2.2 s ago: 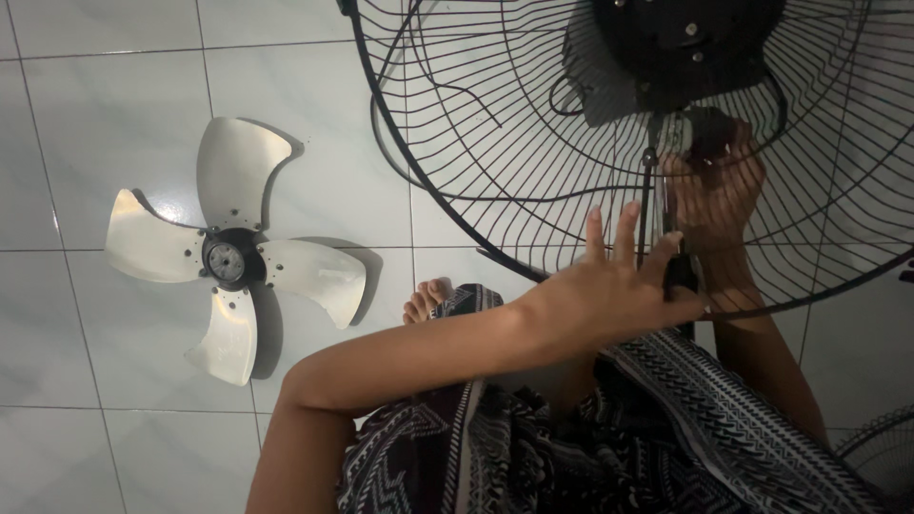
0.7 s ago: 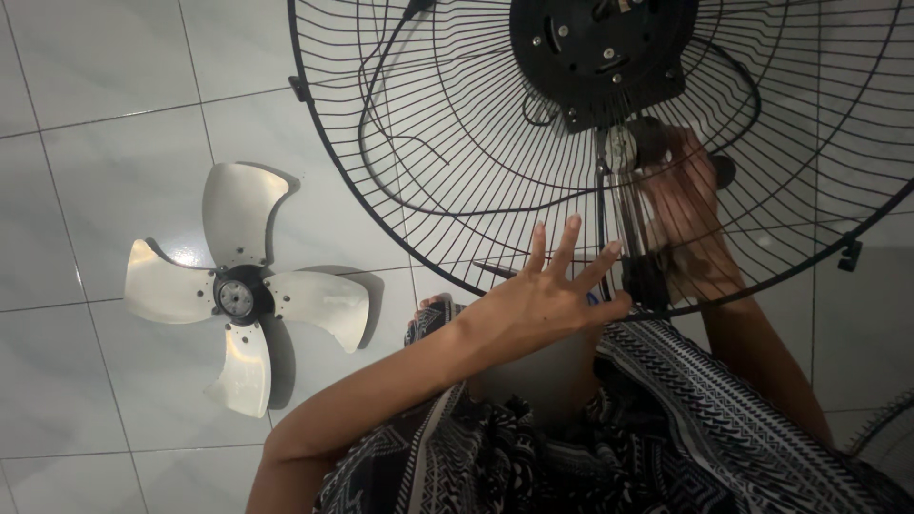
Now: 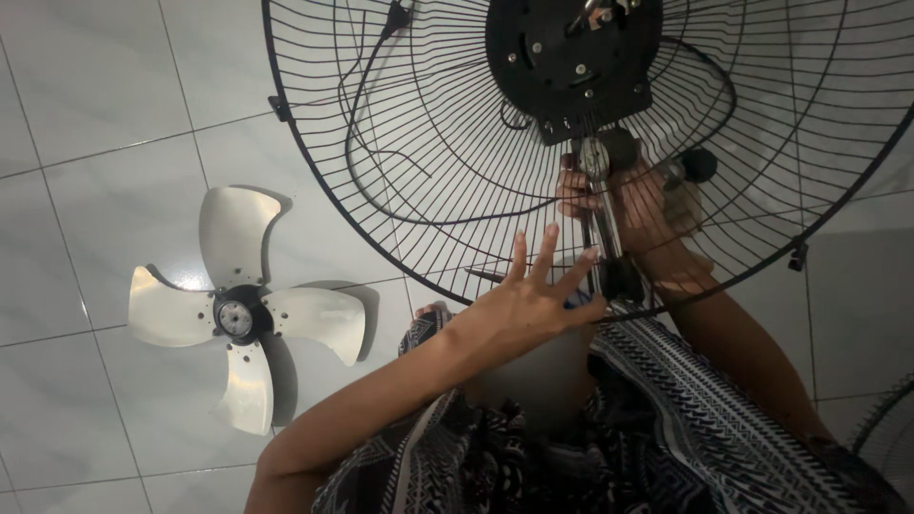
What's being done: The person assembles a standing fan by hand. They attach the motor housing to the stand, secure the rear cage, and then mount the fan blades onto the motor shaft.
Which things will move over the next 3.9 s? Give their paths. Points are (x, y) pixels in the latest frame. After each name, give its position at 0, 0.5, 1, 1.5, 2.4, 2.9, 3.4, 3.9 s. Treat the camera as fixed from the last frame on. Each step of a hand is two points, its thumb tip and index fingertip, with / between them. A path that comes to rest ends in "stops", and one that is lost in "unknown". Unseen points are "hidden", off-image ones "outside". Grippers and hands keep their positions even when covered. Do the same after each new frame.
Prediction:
black standing fan with motor and wire cage: (576, 51) (578, 53) (567, 57) (564, 60) (534, 65) outside (508, 24) (499, 34)
left hand: (543, 295)/(605, 294) (537, 287)/(604, 297) (529, 293)/(605, 296) (523, 293)/(587, 301) (500, 300)/(546, 291) (549, 313)/(463, 158) (457, 252)/(423, 205) (462, 227)/(457, 234)
right hand: (639, 134)/(568, 166) (628, 153)/(577, 167) (613, 154)/(572, 171) (608, 152)/(575, 167) (571, 183)/(563, 165) (550, 132)/(608, 85) (526, 150)/(563, 121) (524, 146)/(549, 132)

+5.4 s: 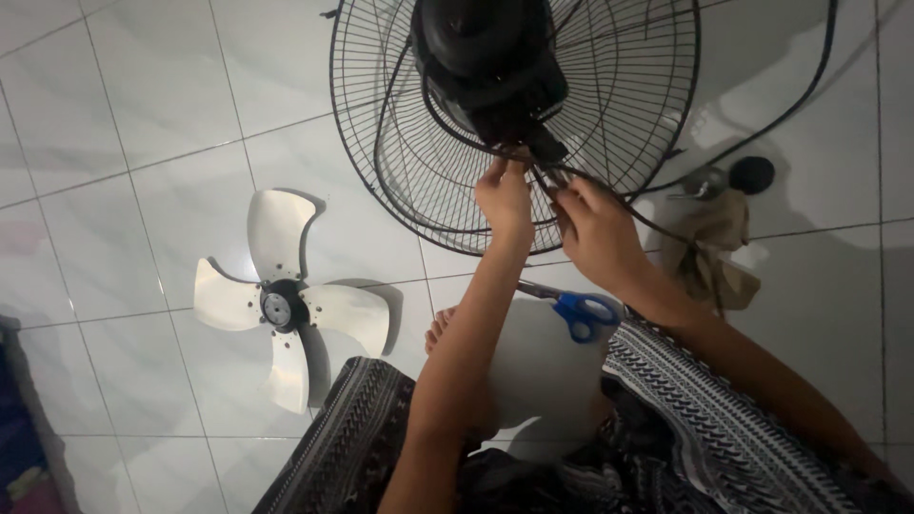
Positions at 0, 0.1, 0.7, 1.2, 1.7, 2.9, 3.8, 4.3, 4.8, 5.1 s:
black standing fan with motor and wire cage: (486, 60) (490, 58) (493, 68) (496, 74) (503, 81) (504, 73) (479, 50) stops
left hand: (521, 150)/(523, 148) (523, 154)/(526, 155) (522, 153)/(523, 146) (522, 153)/(525, 151) (527, 162)/(528, 167) (523, 172)/(492, 155) (559, 170)/(531, 153) (560, 172)/(527, 149) (552, 168)/(529, 148) (566, 168)/(529, 144)
right hand: (559, 209)/(556, 191) (553, 214)/(553, 198) (561, 190)/(565, 181) (547, 152)/(556, 133) (558, 172)/(583, 156) (571, 225)/(593, 221) (573, 206)/(598, 236) (573, 211)/(597, 242) (575, 209)/(598, 236) (575, 207)/(597, 233)

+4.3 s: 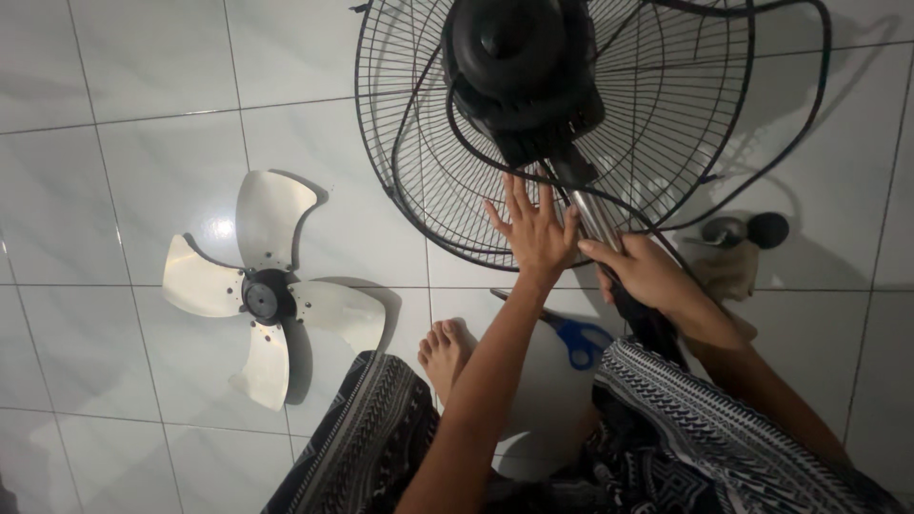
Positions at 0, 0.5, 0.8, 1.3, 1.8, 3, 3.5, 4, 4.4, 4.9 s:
black standing fan with motor and wire cage: (520, 71) (516, 70) (519, 70) (516, 69) (515, 65) (552, 43) (609, 0) outside outside (587, 22)
left hand: (572, 203)/(541, 175) (564, 198)/(544, 175) (578, 200)/(544, 170) (577, 198)/(543, 175) (579, 196)/(539, 165) (549, 195)/(485, 204) (471, 185)/(460, 223) (582, 216)/(512, 253) (813, 245)/(773, 175) (551, 285)/(531, 252)
right hand: (586, 245)/(604, 279) (587, 243)/(605, 272) (587, 241)/(604, 269) (587, 238)/(600, 264) (591, 243)/(600, 265) (616, 228)/(614, 242) (693, 218)/(680, 228) (780, 241)/(780, 242) (755, 212)/(713, 213) (666, 216)/(629, 213)

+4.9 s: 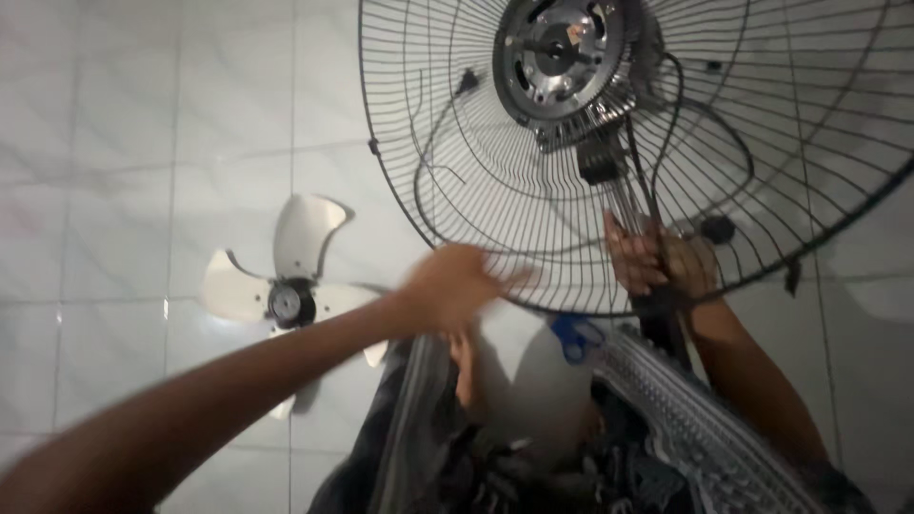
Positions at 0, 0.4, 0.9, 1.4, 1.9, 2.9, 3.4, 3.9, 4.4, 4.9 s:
black standing fan with motor and wire cage: (568, 57) (575, 101) (596, 102) (611, 104) (586, 132) (600, 147) (584, 149) (603, 148) (600, 149) (587, 147)
left hand: (538, 275)/(520, 253) (469, 263)/(461, 225) (468, 256)/(468, 209) (487, 282)/(481, 212) (645, 271)/(617, 208) (607, 244)/(634, 242) (595, 246)/(629, 244) (613, 246)/(631, 248) (600, 231)/(635, 230) (599, 230)/(629, 229)
right hand: (640, 226)/(608, 225) (636, 243)/(607, 240) (704, 221)/(662, 210) (760, 247)/(652, 218) (781, 293)/(650, 244) (686, 337)/(668, 265) (675, 352)/(663, 273) (690, 347)/(671, 265) (697, 345)/(668, 269) (689, 346)/(664, 261)

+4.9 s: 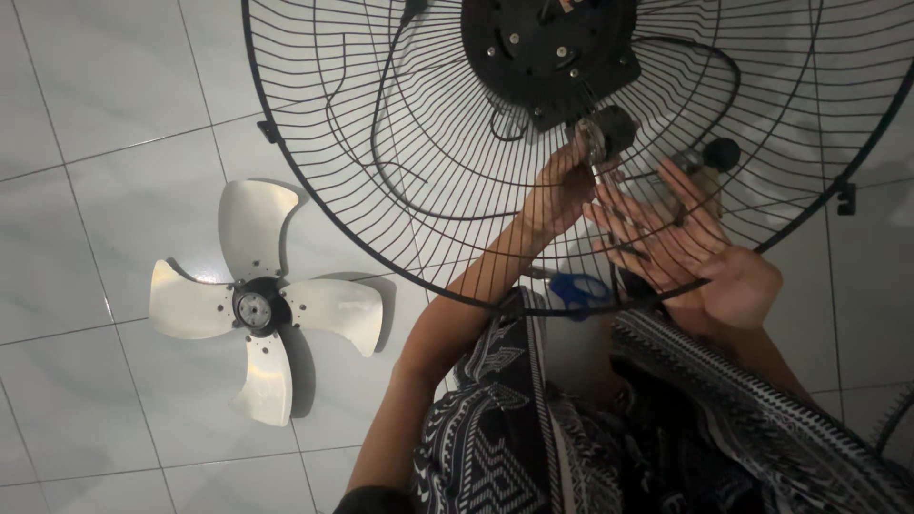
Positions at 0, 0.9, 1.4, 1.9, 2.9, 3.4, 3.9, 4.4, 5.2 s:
black standing fan with motor and wire cage: (550, 37) (550, 39) (550, 34) (549, 36) (546, 50) (568, 26) outside outside outside
left hand: (573, 142)/(606, 134) (578, 137)/(610, 135) (564, 139)/(604, 128) (565, 138)/(600, 128) (561, 141)/(598, 141) (570, 132)/(604, 133) (515, 24)/(541, 13) (412, 142)/(384, 121) (432, 152)/(435, 146)
right hand: (690, 262)/(654, 168) (690, 230)/(631, 176) (685, 268)/(653, 163) (692, 264)/(653, 160) (674, 264)/(647, 191) (692, 264)/(664, 175) (670, 126)/outside (637, 123)/(630, 46) (564, 131)/(568, 125)

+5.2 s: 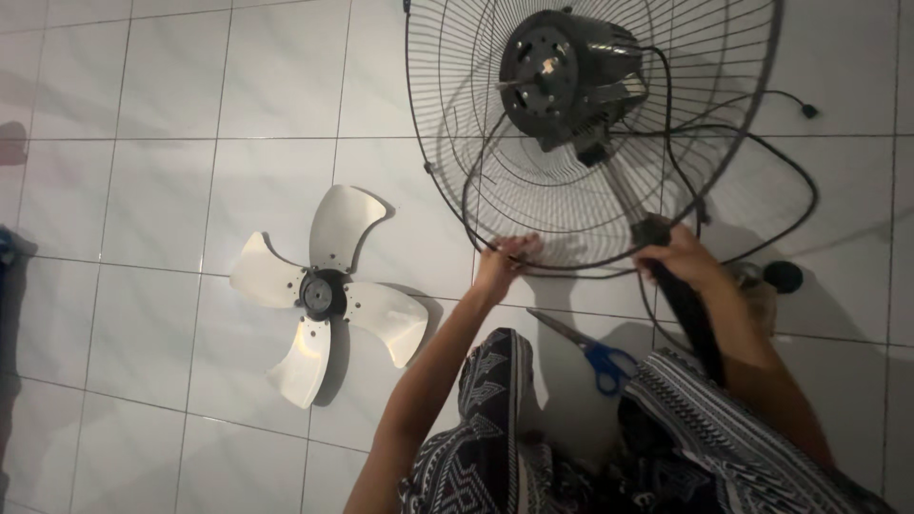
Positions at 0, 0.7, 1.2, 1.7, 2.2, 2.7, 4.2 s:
black standing fan with motor and wire cage: (564, 79) (616, 79) (587, 113) stops
white four-blade fan propeller with black hub: (323, 294) (323, 294) (323, 294) (323, 294) (333, 299) (322, 287) (580, 155)
left hand: (517, 241)/(521, 237) (601, 266)/(611, 263) (555, 242)/(553, 246) (404, 316)/(395, 285) (324, 367)/(293, 351) (314, 349)/(288, 338) (563, 202)/(553, 174)
right hand: (633, 251)/(638, 247) (761, 197)/(791, 161) (710, 259)/(699, 268) (416, 277)/(403, 264) (392, 318)/(400, 301) (403, 300)/(404, 290) (682, 166)/(683, 144)

